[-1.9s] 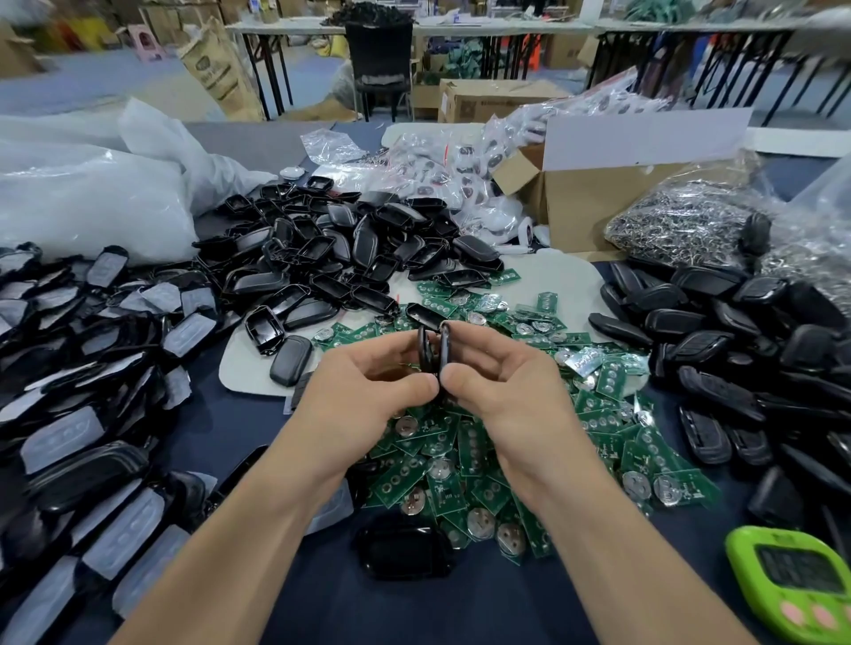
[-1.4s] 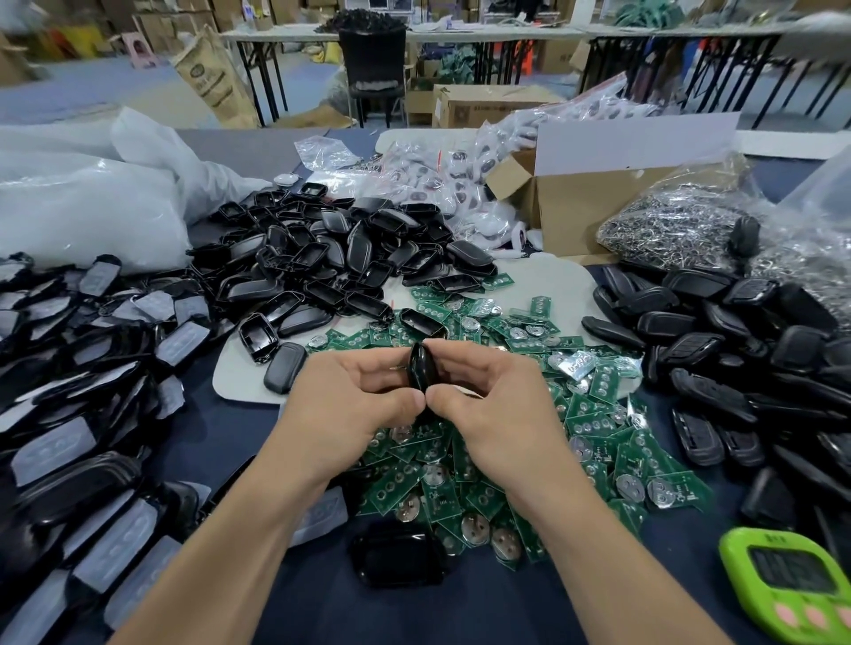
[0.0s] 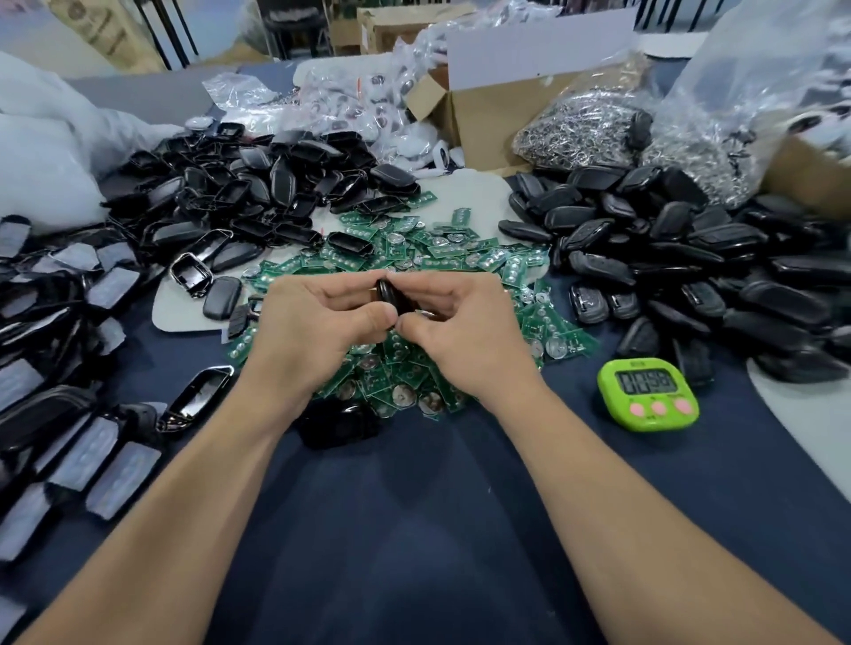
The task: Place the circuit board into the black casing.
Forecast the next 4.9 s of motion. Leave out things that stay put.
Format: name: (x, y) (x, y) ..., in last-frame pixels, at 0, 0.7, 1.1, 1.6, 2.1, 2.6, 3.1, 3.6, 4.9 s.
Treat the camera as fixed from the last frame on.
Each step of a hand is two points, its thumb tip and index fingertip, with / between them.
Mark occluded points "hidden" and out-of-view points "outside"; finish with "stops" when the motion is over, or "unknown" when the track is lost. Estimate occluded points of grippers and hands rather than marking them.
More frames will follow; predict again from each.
black key fob casing: (386, 294) (386, 301) (397, 311) (395, 299) (392, 285) (392, 281) (394, 277) (392, 266) (394, 272)
black cover with grey button pad: (395, 295) (393, 303) (403, 312) (398, 300) (395, 287) (394, 281) (397, 278) (400, 265) (402, 272)
left hand: (397, 312)/(399, 273) (391, 310)/(388, 273) (382, 293)/(391, 277) (368, 293)/(375, 279) (384, 288)/(379, 259) (398, 280)/(396, 255) (391, 280)/(393, 248) (393, 268)/(394, 244) (378, 261)/(402, 255)
right hand: (404, 322)/(390, 276) (397, 320)/(374, 275) (391, 326)/(372, 272) (390, 313)/(383, 272) (394, 297)/(390, 262) (397, 292)/(398, 253) (404, 294)/(398, 259) (388, 298)/(382, 274) (396, 284)/(371, 298)

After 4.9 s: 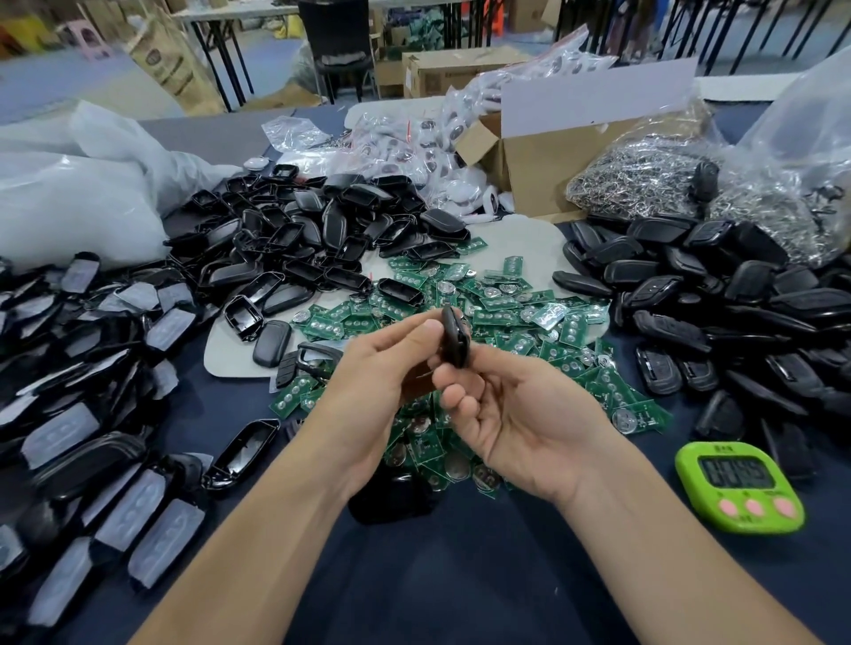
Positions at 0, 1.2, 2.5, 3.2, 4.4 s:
black key fob casing: (400, 291) (365, 304) (364, 315) (380, 346) (399, 337)
green circuit board: hidden hidden (425, 300) (393, 341) (406, 340)
left hand: (435, 326)/(458, 316) (364, 307)/(375, 288) (345, 306)/(367, 277) (369, 313)/(404, 308) (398, 352)/(403, 312)
right hand: (451, 348)/(427, 364) (362, 321)/(356, 302) (432, 308)/(446, 297) (399, 332)/(385, 314) (407, 323)/(403, 306)

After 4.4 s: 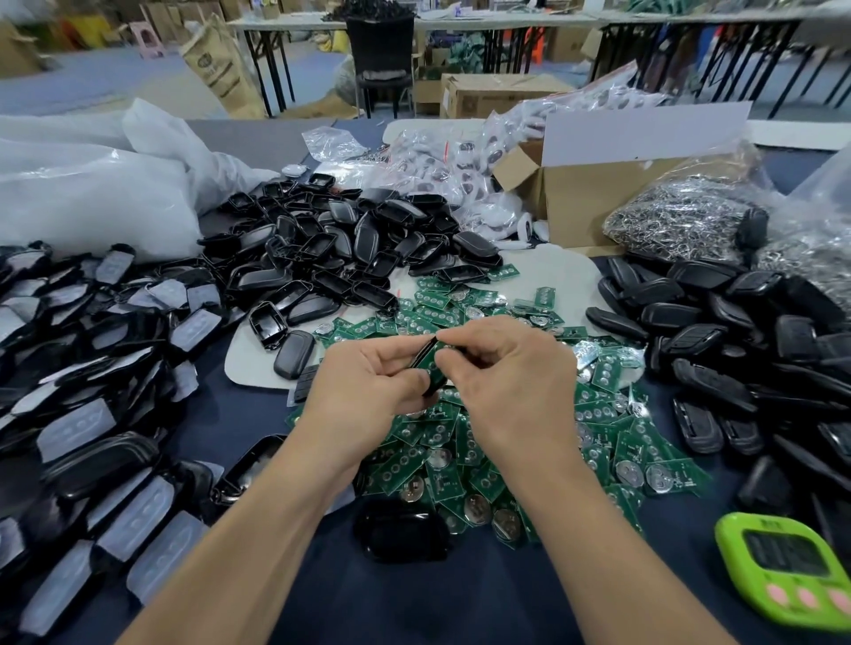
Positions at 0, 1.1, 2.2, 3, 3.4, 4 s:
black key fob casing: (425, 362) (428, 377) (422, 365) (199, 293) (147, 283) (160, 296)
green circuit board: (433, 367) (433, 375) hidden (198, 286) (148, 276) (159, 289)
left hand: (423, 377)/(431, 336) (420, 410)/(444, 353) (419, 378)/(448, 337) (208, 301)/(194, 285) (159, 290)/(135, 253) (172, 303)/(155, 274)
right hand: (436, 350)/(435, 332) (440, 355)/(440, 344) (420, 364)/(419, 361) (287, 348)/(279, 350) (195, 333)/(190, 303) (294, 360)/(265, 345)

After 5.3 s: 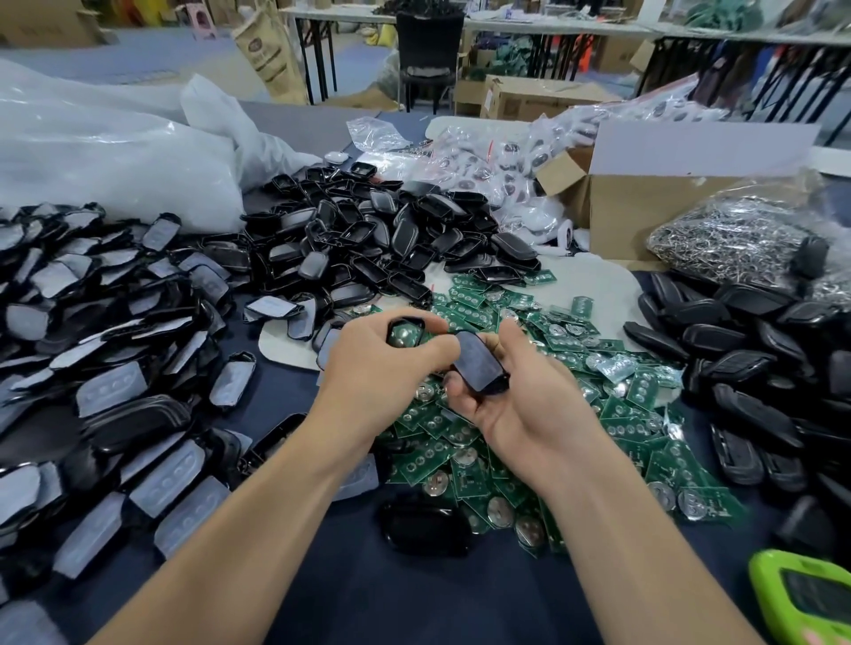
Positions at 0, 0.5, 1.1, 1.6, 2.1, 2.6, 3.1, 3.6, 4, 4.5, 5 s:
black key fob casing: (406, 331) (389, 326) (409, 333) (393, 325) (399, 359) (405, 344) (396, 327) stops
green circuit board: (406, 334) (389, 329) (407, 335) (395, 326) (398, 339) (401, 352) (396, 329) stops
black cover with grey button pad: (477, 362) (462, 366) (466, 341) (457, 345) (460, 334) (478, 326) (452, 354) (447, 351) (450, 351) (451, 348) (446, 360)
left hand: (456, 346)/(454, 326) (441, 352)/(447, 337) (451, 353)/(457, 350) (437, 346)/(415, 358) (422, 282)/(456, 319) (425, 329)/(451, 321) (449, 340)/(440, 332) (442, 333)/(432, 335) (445, 331)/(431, 340) (446, 346)/(434, 354) (437, 329)/(429, 340)
right hand: (498, 318)/(463, 345) (470, 352)/(435, 346) (457, 349)/(466, 314) (453, 368)/(449, 312) (447, 358)/(458, 316) (481, 340)/(450, 323) (451, 363)/(437, 350) (446, 376)/(434, 358) (446, 375)/(438, 365) (456, 367)/(450, 364) (450, 373)/(444, 377)

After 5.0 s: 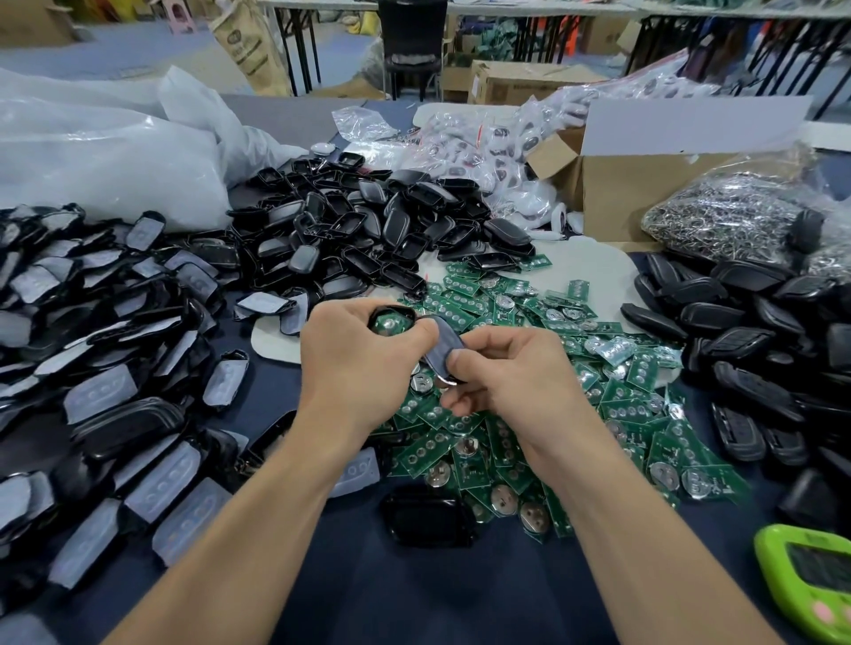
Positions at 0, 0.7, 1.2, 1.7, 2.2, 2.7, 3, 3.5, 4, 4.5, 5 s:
black key fob casing: (392, 321) (399, 311) (421, 320) (441, 328) (445, 328) (448, 332) (454, 340) (449, 349) (450, 351) (453, 349) (455, 319)
green circuit board: (391, 323) (410, 321) (422, 320) (443, 319) hidden hidden hidden hidden hidden hidden hidden
black cover with grey button pad: (443, 350) (457, 346) (471, 323) (457, 325) (453, 329) (454, 332) (459, 341) (455, 350) (453, 351) (455, 350) (460, 319)
left hand: (432, 319)/(425, 330) (456, 288)/(453, 297) (418, 310)/(417, 278) (446, 332)/(442, 294) (441, 342)/(446, 301) (444, 349)/(451, 300) (447, 344)/(455, 311) (426, 318)/(444, 309) (428, 326)/(438, 318) (443, 335)/(457, 320) (457, 327)/(451, 296)
right hand: (447, 363)/(442, 367) (466, 338)/(427, 335) (477, 327)/(459, 310) (441, 348)/(452, 316) (439, 359)/(451, 320) (441, 362)/(451, 320) (439, 364)/(446, 322) (435, 363)/(428, 315) (436, 363)/(428, 319) (454, 351)/(452, 328) (453, 339)/(453, 320)

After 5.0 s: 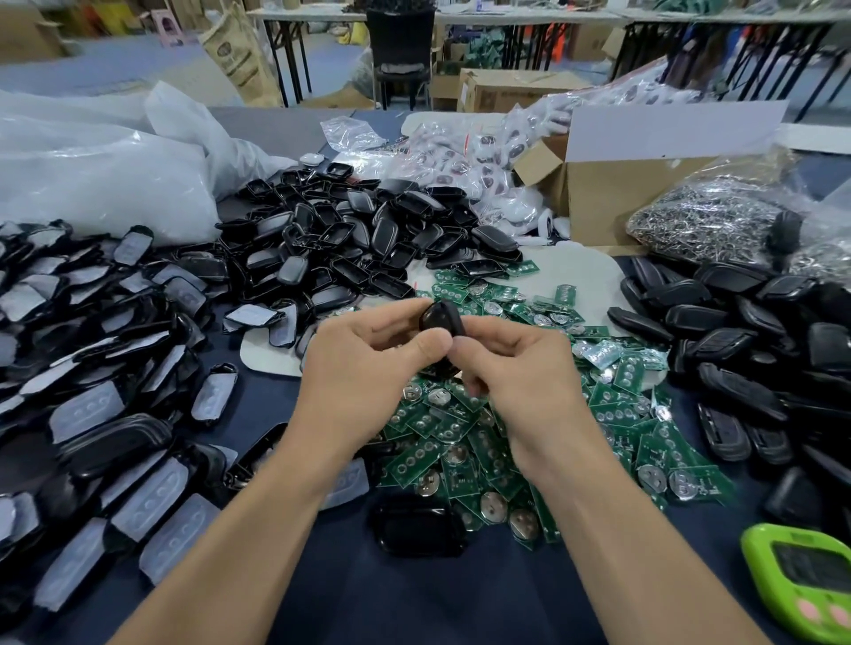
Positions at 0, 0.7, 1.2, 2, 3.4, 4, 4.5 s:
black key fob casing: (441, 327) (422, 353) (438, 340) hidden hidden hidden hidden
black cover with grey button pad: (447, 327) (427, 353) (440, 342) hidden hidden hidden hidden
black key fob casing: (391, 286) (391, 286) (391, 286) (374, 287) (484, 346) (457, 349) (455, 353)
left hand: (444, 335)/(437, 304) (416, 316)/(438, 332) (388, 297)/(437, 329) (343, 312)/(362, 317) (383, 339)/(391, 304) (338, 314)/(348, 281) (356, 338)/(384, 281)
right hand: (441, 347)/(439, 329) (416, 369)/(420, 364) (438, 362)/(434, 352) (397, 301)/(386, 293) (475, 347)/(479, 338) (464, 354)/(469, 346) (459, 358)/(462, 352)

